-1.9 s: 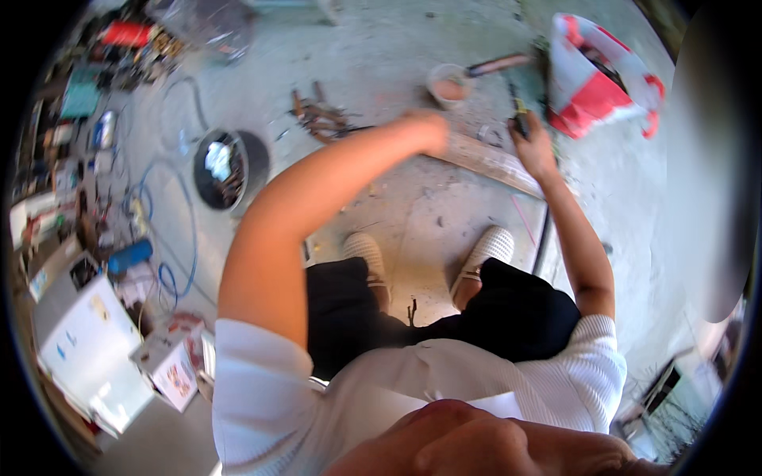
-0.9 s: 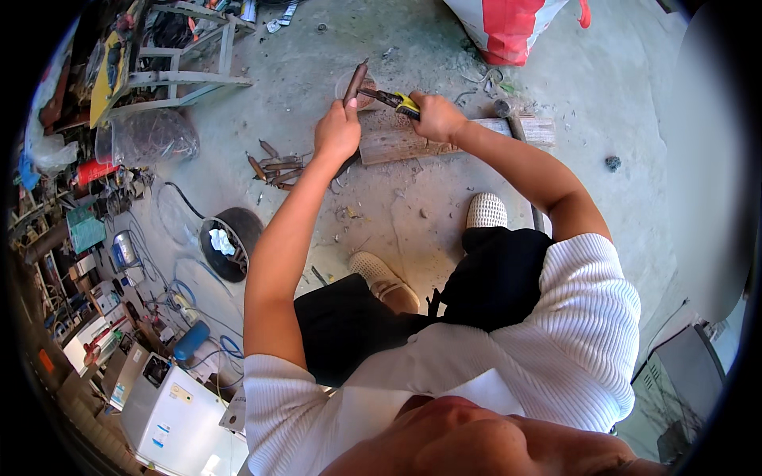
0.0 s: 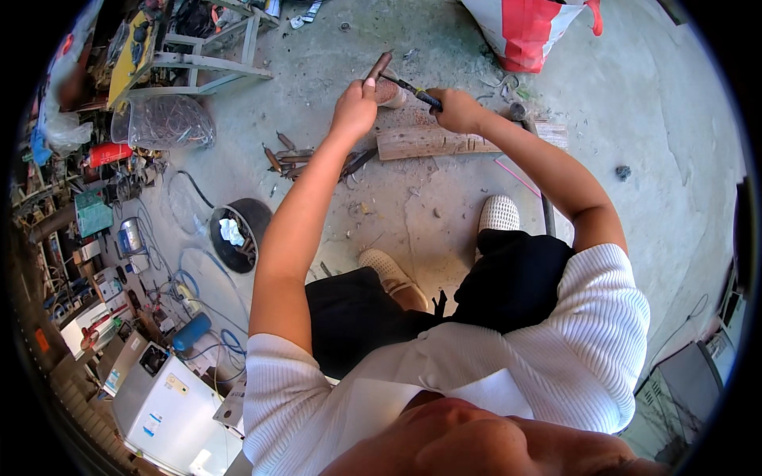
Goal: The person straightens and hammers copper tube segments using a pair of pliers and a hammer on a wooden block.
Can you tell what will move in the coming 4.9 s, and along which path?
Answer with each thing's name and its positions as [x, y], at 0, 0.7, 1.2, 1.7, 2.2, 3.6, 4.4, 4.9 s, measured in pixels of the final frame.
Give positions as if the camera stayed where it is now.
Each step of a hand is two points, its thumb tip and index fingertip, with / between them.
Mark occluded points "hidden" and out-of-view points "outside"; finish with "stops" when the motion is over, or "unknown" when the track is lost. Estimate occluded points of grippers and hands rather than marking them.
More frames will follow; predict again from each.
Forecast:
copper tube segment: [376, 71] [374, 67] [359, 67] [355, 90] [373, 61] [371, 60] [368, 65] [371, 67]
yellow and black cutting pliers: [419, 94] [420, 87] [424, 96] [407, 78] [426, 65] [442, 65] [407, 91] [411, 92]
left hand: [370, 79]/[370, 91] [372, 81]/[366, 90] [359, 80]/[369, 93] [368, 91]/[387, 88] [383, 70]/[393, 75] [376, 68]/[387, 75] [361, 78]/[366, 81] [365, 79]/[362, 80]
right hand: [438, 112]/[426, 96] [443, 103]/[432, 86] [448, 110]/[431, 95] [423, 104]/[397, 91] [418, 65]/[390, 79] [446, 85]/[449, 78] [413, 115]/[428, 115] [408, 110]/[430, 118]

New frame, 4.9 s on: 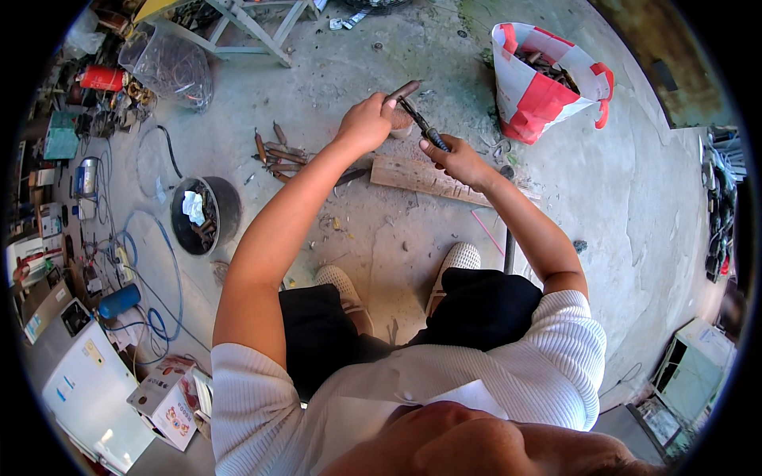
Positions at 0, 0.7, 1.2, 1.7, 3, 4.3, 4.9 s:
copper tube segment: [400, 93] [399, 97] [396, 93] [377, 103] [399, 99] [391, 98] [392, 95]
yellow and black cutting pliers: [426, 129] [428, 130] [426, 121] [405, 133] [417, 134] [423, 128] [425, 128]
left hand: [393, 102]/[386, 102] [394, 109]/[383, 110] [392, 107]/[380, 108] [436, 138]/[434, 154] [437, 146]/[427, 154] [385, 107]/[380, 120] [385, 109]/[373, 115]
right hand: [420, 144]/[434, 157] [430, 147]/[437, 143] [428, 138]/[438, 133] [410, 162]/[414, 164] [412, 157]/[415, 152] [430, 143]/[440, 137] [434, 143]/[439, 132]

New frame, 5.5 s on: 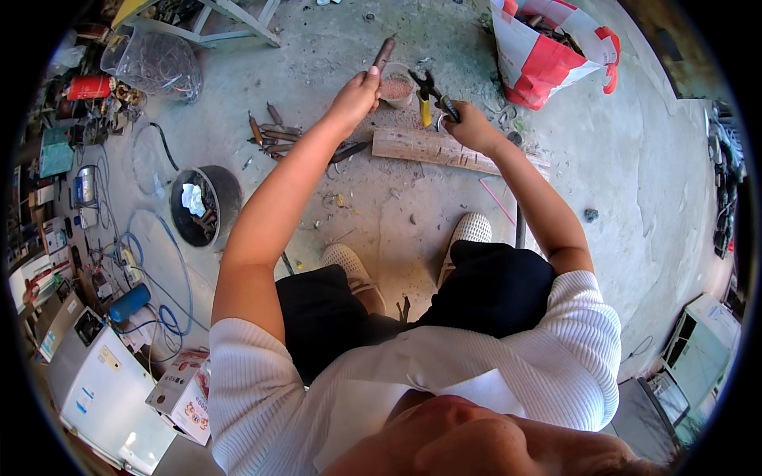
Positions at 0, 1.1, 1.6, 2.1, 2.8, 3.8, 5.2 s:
copper tube segment: [382, 57] [395, 58] [397, 60] [396, 59] [396, 64] [397, 71] [389, 70]
left hand: [374, 70]/[380, 87] [386, 69]/[390, 75] [392, 68]/[385, 67] [390, 69]/[381, 68] [390, 73]/[381, 77] [395, 82]/[380, 88] [383, 95]/[378, 90]
right hand: [447, 124]/[441, 112] [420, 115]/[416, 116] [421, 122]/[428, 124] [421, 119]/[428, 124] [422, 122]/[432, 128] [433, 117]/[441, 113] [442, 110]/[439, 95]

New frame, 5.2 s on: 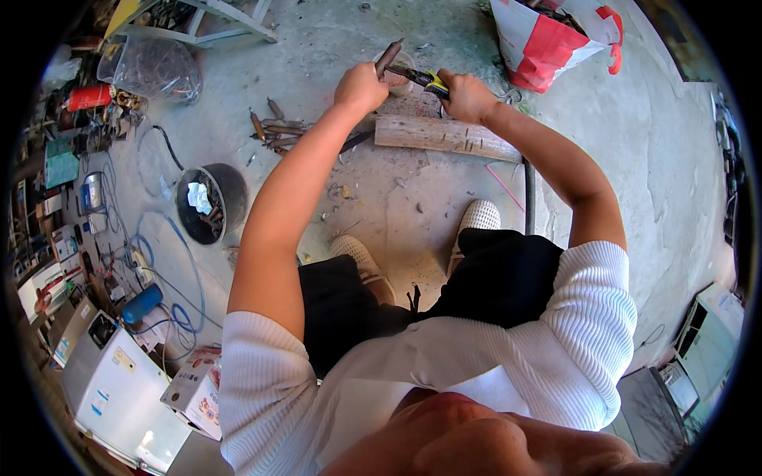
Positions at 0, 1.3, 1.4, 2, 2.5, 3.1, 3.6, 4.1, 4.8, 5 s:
copper tube segment: [387, 58] [377, 59] [372, 55] [374, 49] [383, 56] [383, 56] [387, 55] [387, 55] [390, 60] [392, 60]
yellow and black cutting pliers: [425, 80] [422, 79] [416, 77] [417, 75] [425, 76] [438, 79] [431, 84] [430, 89] [432, 96] [432, 96]
left hand: [382, 84]/[377, 79] [393, 79]/[400, 78] [392, 77]/[397, 76] [396, 75]/[383, 74] [401, 82]/[395, 84] [390, 74]/[379, 73] [383, 63]/[380, 65] [385, 63]/[382, 64] [386, 72]/[381, 60] [387, 73]/[383, 62]
right hand: [443, 97]/[439, 81] [441, 93]/[437, 82] [438, 94]/[435, 83] [432, 90]/[432, 80] [440, 92]/[441, 72] [441, 103]/[447, 96] [431, 103]/[439, 106] [420, 97]/[437, 113] [417, 97]/[428, 115] [418, 101]/[429, 118]

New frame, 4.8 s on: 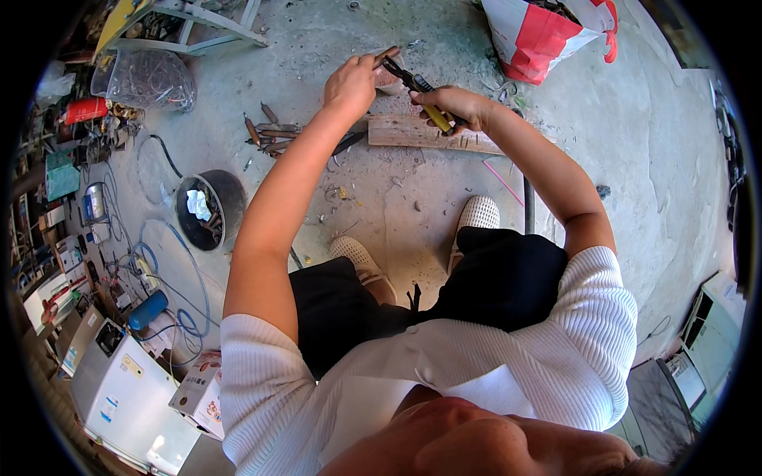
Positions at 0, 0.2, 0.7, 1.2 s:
left hand: [376, 71]/[371, 59] [378, 71]/[373, 61] [376, 68]/[374, 56] [417, 85]/[413, 96]

